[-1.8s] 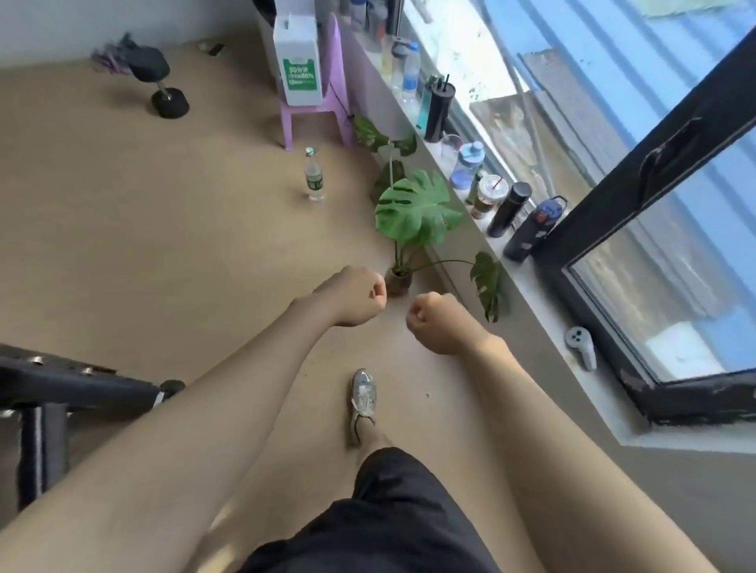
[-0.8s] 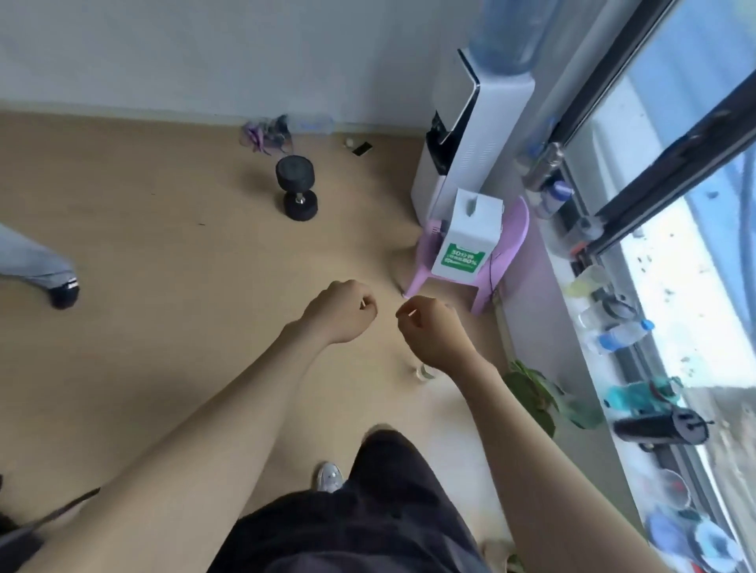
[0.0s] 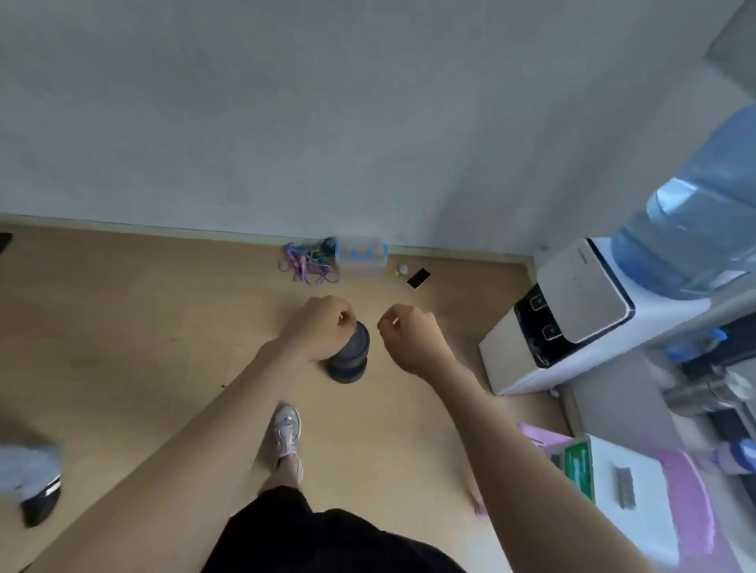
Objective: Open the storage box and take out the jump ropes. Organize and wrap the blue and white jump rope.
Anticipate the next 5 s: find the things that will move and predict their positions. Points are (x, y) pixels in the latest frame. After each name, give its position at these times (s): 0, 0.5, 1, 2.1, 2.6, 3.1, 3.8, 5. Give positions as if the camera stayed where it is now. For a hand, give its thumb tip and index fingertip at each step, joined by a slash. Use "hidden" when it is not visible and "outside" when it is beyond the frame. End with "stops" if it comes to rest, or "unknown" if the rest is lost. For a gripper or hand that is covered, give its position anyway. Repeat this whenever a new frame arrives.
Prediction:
blue and white striped jump rope with blue handles: (311, 259) (311, 259) (311, 259) (311, 259) (311, 259) (310, 264) (322, 232) (324, 212)
left hand: (347, 322)/(349, 332) (338, 181)/(342, 191) (351, 144)/(361, 151) (333, 232)/(339, 234) (319, 247)/(317, 249) (318, 270)/(319, 269) (323, 199)/(319, 207) (328, 200)/(326, 205)
right hand: (390, 324)/(383, 331) (375, 187)/(366, 190) (391, 158)/(385, 162) (358, 232)/(353, 231) (348, 232)/(345, 232) (346, 256)/(343, 258) (338, 216)/(335, 212) (336, 182)/(333, 188)

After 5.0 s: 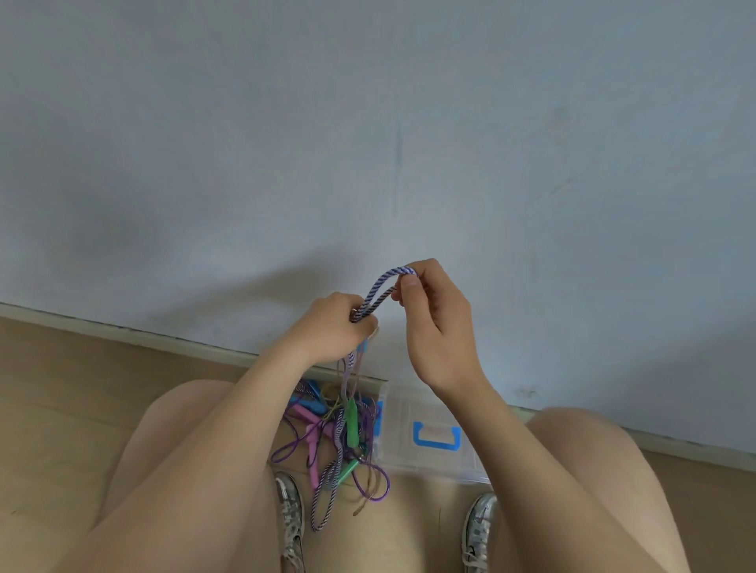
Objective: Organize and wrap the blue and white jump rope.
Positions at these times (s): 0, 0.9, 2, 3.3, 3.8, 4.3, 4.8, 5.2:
blue and white striped jump rope with blue handles: (358, 343) (371, 287) (419, 325) (427, 319) (368, 380) (356, 361) (448, 315) (497, 287)
left hand: (373, 319)/(365, 332) (354, 301)/(354, 314) (345, 315)/(338, 321) (351, 337)/(350, 338) (367, 287)/(384, 288) (357, 296)/(365, 293) (389, 385)/(415, 377) (347, 389)/(344, 396)
right hand: (410, 276)/(397, 293) (424, 294)/(434, 317) (461, 303)/(462, 332) (465, 275)/(452, 293) (372, 374)/(364, 378) (335, 382)/(333, 345) (482, 280)/(468, 285) (532, 278)/(521, 274)

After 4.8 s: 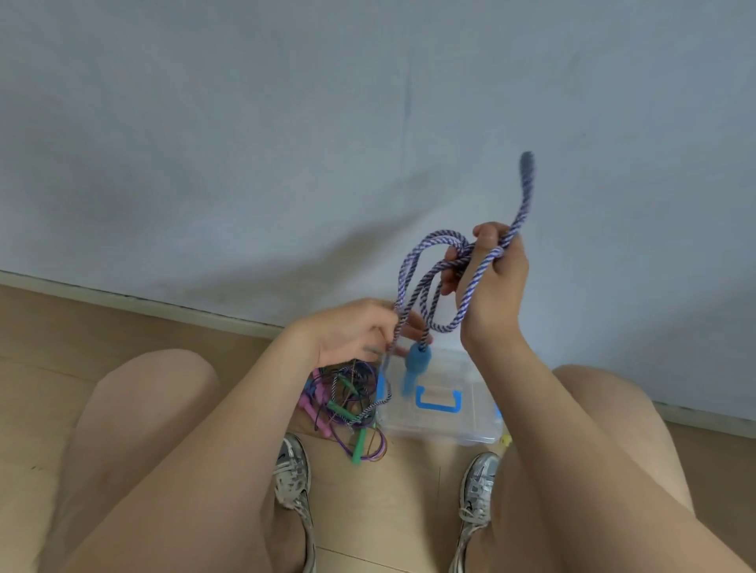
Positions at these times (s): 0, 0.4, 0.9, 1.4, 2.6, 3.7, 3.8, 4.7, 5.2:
blue and white striped jump rope with blue handles: (455, 272) (504, 246) (385, 308) (375, 269) (378, 276) (425, 256) (430, 260) (409, 280) (454, 271)
left hand: (395, 341)/(420, 334) (352, 350)/(349, 358) (365, 250)/(385, 246) (323, 247)/(339, 232) (361, 211)/(379, 214) (369, 371)/(367, 365) (363, 379)/(374, 368) (334, 399)/(344, 387) (387, 364)/(393, 349)
right hand: (490, 236)/(476, 240) (540, 232)/(530, 228) (404, 333)/(390, 316) (400, 267)/(386, 279) (376, 298)/(376, 312) (453, 226)/(440, 229) (463, 227)/(451, 229) (437, 241)/(424, 248) (504, 230)/(492, 231)

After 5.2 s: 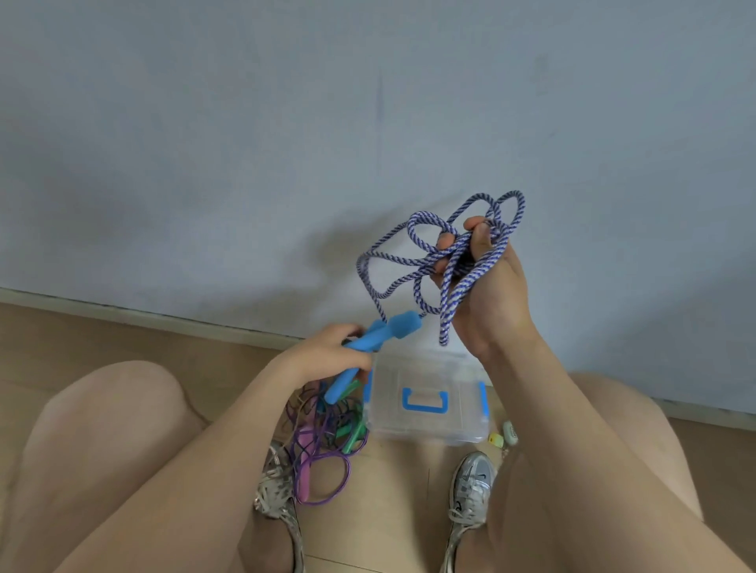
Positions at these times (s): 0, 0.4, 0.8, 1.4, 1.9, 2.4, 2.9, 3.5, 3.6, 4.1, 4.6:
blue and white striped jump rope with blue handles: (431, 272) (436, 276) (402, 318) (401, 323) (394, 336) (406, 322) (400, 290) (400, 359) (406, 359) (404, 293) (395, 325)
left hand: (368, 366)/(375, 352) (368, 364)/(382, 342) (365, 323)/(375, 289) (394, 326)/(406, 299) (394, 348)/(400, 329) (415, 328)/(415, 336) (392, 292)/(386, 300) (374, 351)/(370, 347) (382, 363)/(373, 356) (392, 298)/(386, 287) (357, 319)/(382, 311)
right hand: (477, 229)/(465, 231) (497, 240)/(486, 240) (455, 352)/(451, 342) (445, 303)/(416, 270) (433, 317)/(417, 312) (442, 254)/(437, 275) (428, 303)/(425, 316) (391, 339)/(423, 341) (402, 326)/(432, 332) (414, 312)/(416, 333) (392, 330)/(424, 352)

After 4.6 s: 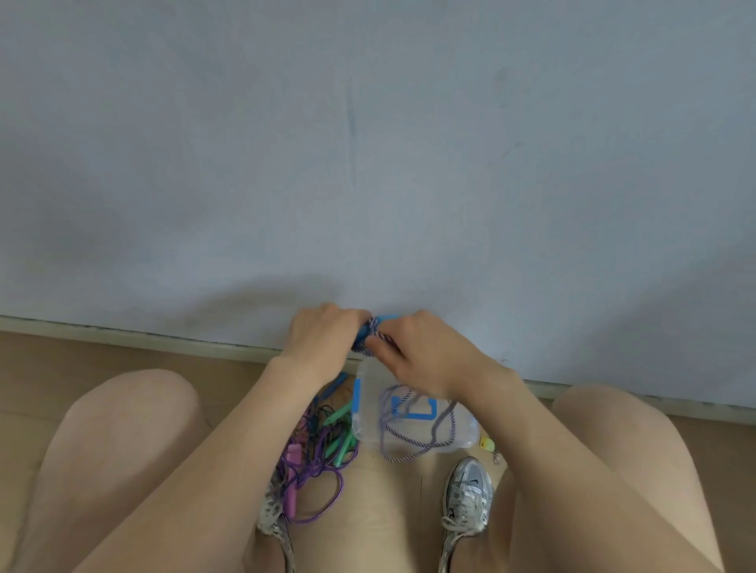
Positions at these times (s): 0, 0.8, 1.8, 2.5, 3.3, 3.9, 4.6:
blue and white striped jump rope with blue handles: (376, 333) (399, 297) (399, 297) (394, 353) (362, 314) (400, 290) (383, 314)
left hand: (338, 329)/(363, 320) (369, 315)/(378, 286) (383, 310)/(379, 305) (339, 341)/(350, 344) (318, 324)/(331, 306) (406, 305)/(406, 295) (364, 296)/(373, 315)
right hand: (372, 337)/(403, 359) (407, 315)/(408, 335) (422, 319)/(416, 323) (391, 300)/(405, 314) (373, 314)/(384, 344) (429, 303)/(423, 313) (377, 327)/(395, 349)

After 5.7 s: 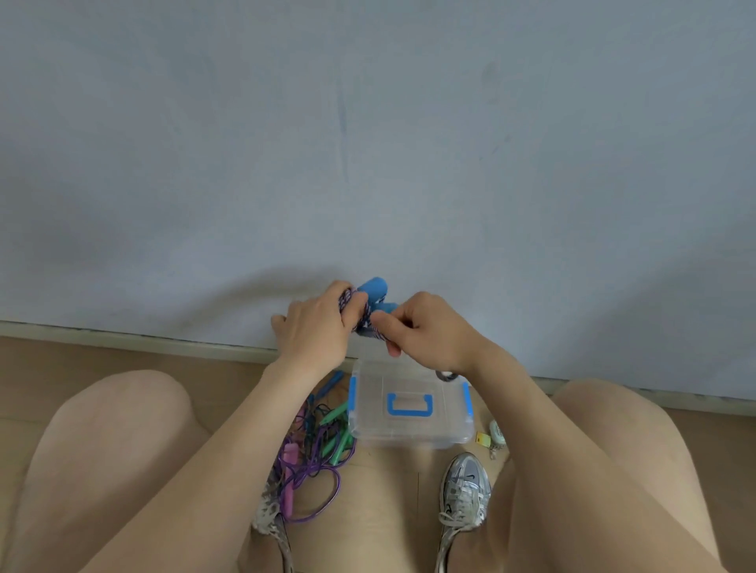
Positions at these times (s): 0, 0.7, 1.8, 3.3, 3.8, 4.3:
blue and white striped jump rope with blue handles: (365, 307) (394, 330) (376, 309) (371, 301) (375, 308) (375, 313)
left hand: (360, 290)/(352, 294) (404, 355)/(389, 329) (390, 292)/(402, 282) (362, 257)/(372, 246) (389, 295)/(394, 263) (388, 300)/(390, 275)
right hand: (379, 312)/(398, 354) (397, 283)/(411, 314) (416, 292)/(396, 287) (401, 281)/(394, 253) (402, 300)/(396, 287) (405, 287)/(406, 291)

